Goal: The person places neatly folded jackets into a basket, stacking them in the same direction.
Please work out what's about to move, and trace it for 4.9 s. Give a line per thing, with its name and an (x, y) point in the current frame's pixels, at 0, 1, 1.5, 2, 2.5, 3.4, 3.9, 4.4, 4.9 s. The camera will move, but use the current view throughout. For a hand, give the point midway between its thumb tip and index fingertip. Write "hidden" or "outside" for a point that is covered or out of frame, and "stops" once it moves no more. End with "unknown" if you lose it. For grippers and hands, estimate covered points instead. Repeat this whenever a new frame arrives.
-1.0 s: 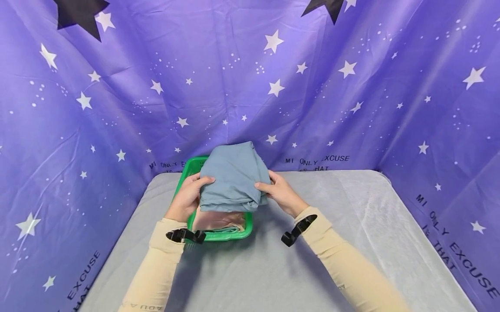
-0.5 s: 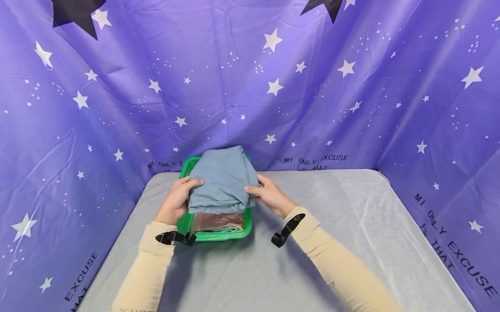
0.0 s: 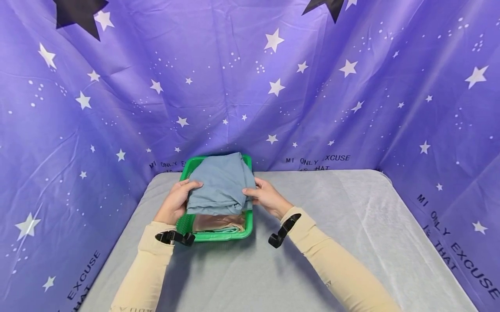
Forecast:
folded blue jacket: (221, 185) (221, 187) (222, 190) (221, 192) (219, 195) (220, 199) stops
left hand: (204, 184) (206, 186) (208, 189) (210, 191) (210, 195) (209, 200) (214, 202) (213, 206) (214, 208)
right hand: (245, 187) (244, 189) (245, 192) (246, 200) (246, 199) (241, 199) (235, 213) (235, 216) (237, 219)

